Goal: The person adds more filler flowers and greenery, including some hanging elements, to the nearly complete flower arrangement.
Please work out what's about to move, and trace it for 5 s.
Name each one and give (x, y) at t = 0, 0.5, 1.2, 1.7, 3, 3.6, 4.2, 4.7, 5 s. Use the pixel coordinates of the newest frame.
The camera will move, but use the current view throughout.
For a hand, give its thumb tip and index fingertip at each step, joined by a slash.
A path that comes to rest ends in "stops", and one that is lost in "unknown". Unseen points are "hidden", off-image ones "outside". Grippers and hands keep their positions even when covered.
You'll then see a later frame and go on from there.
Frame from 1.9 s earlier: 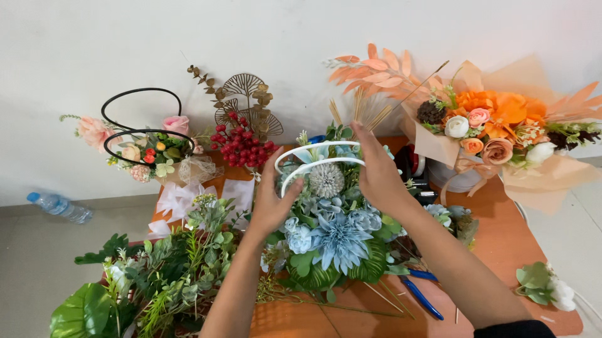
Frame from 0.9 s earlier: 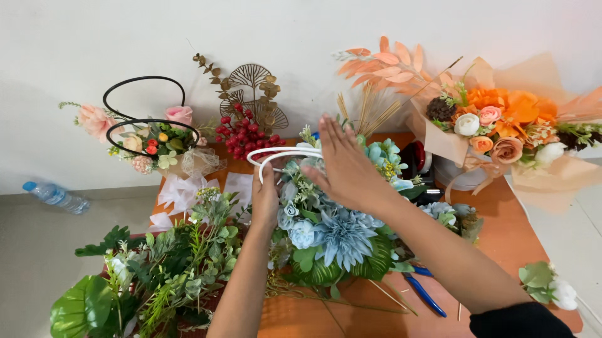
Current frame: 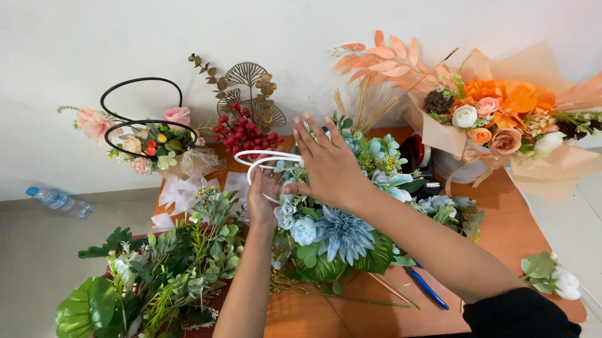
blue flower basket with white handles: (337, 197) (337, 197) (337, 197) (337, 195) (349, 195) (351, 193) (347, 194) stops
left hand: (245, 162)/(270, 147) (253, 164)/(253, 148) (278, 158)/(283, 149) (281, 168)/(282, 153) (337, 143)/(326, 134) (375, 119)/(363, 124) (332, 137)/(328, 120) (339, 145)/(333, 122) (335, 118)/(336, 114)
right hand: (278, 195)/(294, 134) (281, 207)/(291, 144) (288, 205)/(297, 143) (302, 201)/(309, 143) (373, 134)/(369, 136) (404, 119)/(388, 127) (376, 130)/(372, 123) (365, 131)/(368, 119) (356, 152)/(366, 136)

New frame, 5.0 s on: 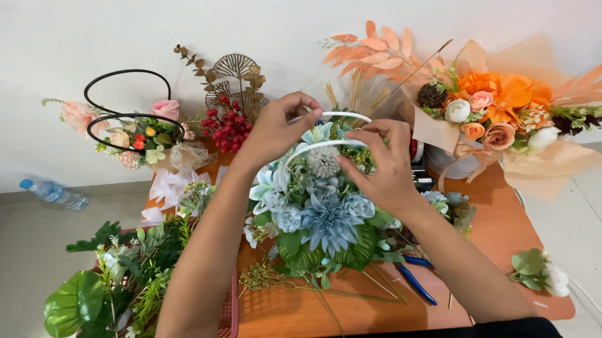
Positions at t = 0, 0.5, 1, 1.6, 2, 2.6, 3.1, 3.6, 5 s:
blue flower basket with white handles: (325, 191) (326, 192) (327, 178) (327, 174) (324, 178) (344, 180) (342, 188) (326, 192) (328, 192)
left hand: (318, 115)/(319, 111) (315, 109)/(314, 105) (315, 103)/(313, 100) (300, 144)/(284, 106) (297, 136)/(286, 98) (321, 140)/(318, 114) (319, 140)/(322, 119) (302, 165)/(280, 122) (266, 248)/(238, 239)
right hand: (338, 150)/(348, 134) (332, 119)/(328, 117) (331, 120)/(331, 96) (355, 115)/(353, 96) (360, 118)/(349, 96) (386, 119)/(382, 112) (376, 121)/(372, 122) (366, 151)/(383, 110) (390, 243)/(390, 224)

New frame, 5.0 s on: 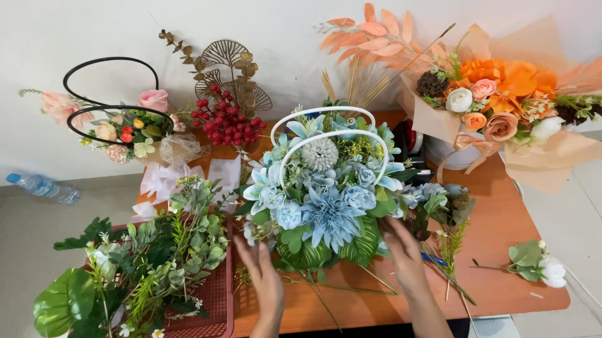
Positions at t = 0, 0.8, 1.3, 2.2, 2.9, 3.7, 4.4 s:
left hand: (262, 245)/(233, 235) (295, 166)/(271, 127) (289, 162)/(284, 129) (172, 257)/(163, 242) (130, 295)/(126, 271) (131, 292)/(132, 276) (121, 308)/(125, 278)
right hand: (388, 237)/(388, 218) (376, 155)/(388, 113) (369, 159)/(380, 122) (393, 263)/(389, 253) (350, 288)/(343, 282) stops

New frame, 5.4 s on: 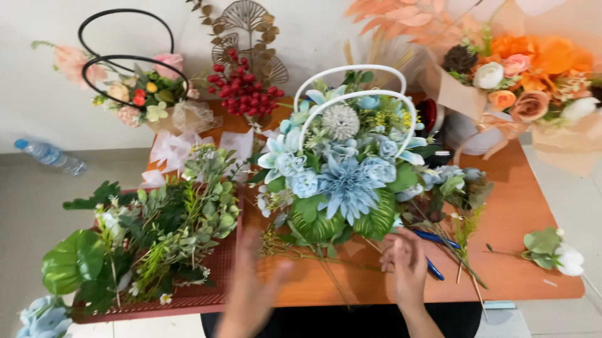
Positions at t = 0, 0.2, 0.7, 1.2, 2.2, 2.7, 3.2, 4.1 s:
left hand: (280, 259)/(247, 228) (323, 232)/(284, 217) (324, 226)/(313, 214) (295, 172)/(291, 150) (291, 174)/(281, 155) (285, 163)/(285, 150) (291, 176)/(292, 168) (294, 156)/(296, 152)
right hand: (397, 244)/(396, 232) (383, 232)/(386, 228) (376, 228)/(379, 236) (382, 185)/(377, 163) (307, 169)/(303, 162) (303, 172)/(304, 169) (342, 184)/(336, 173) (309, 177)/(307, 173)

